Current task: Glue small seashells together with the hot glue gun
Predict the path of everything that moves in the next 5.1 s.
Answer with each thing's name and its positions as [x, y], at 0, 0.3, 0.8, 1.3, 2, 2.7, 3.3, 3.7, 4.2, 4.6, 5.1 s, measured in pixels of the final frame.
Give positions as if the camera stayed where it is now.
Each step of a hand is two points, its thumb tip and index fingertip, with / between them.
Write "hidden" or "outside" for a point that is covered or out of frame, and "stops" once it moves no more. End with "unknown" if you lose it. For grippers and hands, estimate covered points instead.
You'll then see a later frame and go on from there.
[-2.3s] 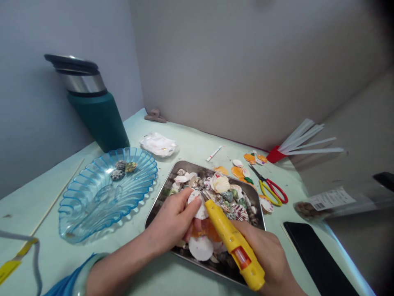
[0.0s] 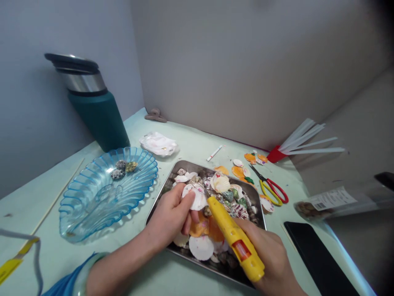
left hand: [197, 192]/[193, 203] [197, 191]/[193, 202] [199, 193]/[194, 204] [201, 199]/[195, 211] [201, 199]/[193, 209] [201, 198]/[193, 208] [199, 193]/[195, 205] [200, 194]/[194, 204] [201, 198]/[194, 208] stops
right hand: [237, 242]/[229, 226] [235, 244]/[229, 228] [232, 249]/[227, 232] [233, 251]/[226, 231] [237, 242]/[230, 226] [238, 241]/[230, 225] [237, 242]/[230, 225] [237, 241]/[231, 225] [237, 243]/[230, 227] stops

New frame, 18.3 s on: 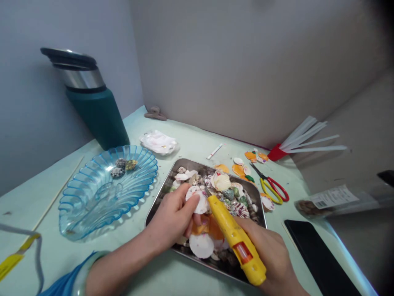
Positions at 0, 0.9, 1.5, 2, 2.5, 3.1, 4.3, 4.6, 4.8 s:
left hand: [202, 195]/[194, 206] [199, 191]/[195, 201] [202, 195]/[195, 204] [205, 197]/[197, 209] [202, 194]/[196, 207] [204, 197]/[196, 209] [204, 195]/[194, 206] [198, 189]/[195, 203] [195, 187]/[195, 201]

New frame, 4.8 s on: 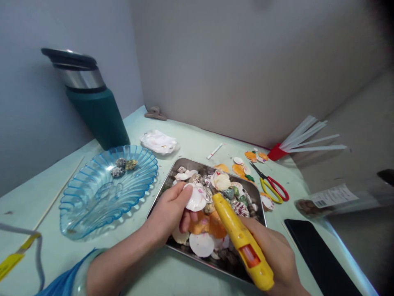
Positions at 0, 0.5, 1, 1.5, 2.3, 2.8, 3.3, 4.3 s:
yellow hot glue gun: [241, 239] [241, 243] [240, 242] [235, 238] stops
left hand: [196, 187]/[195, 200] [196, 188]/[195, 204] [196, 188]/[195, 204] [201, 192]/[195, 204] [201, 191]/[193, 203] stops
right hand: [241, 246]/[235, 224] [241, 245]/[232, 226] [240, 243]/[232, 226] [236, 242]/[230, 225] [236, 241]/[231, 222] [237, 241]/[231, 225] [238, 240]/[232, 224] [238, 238]/[232, 222]

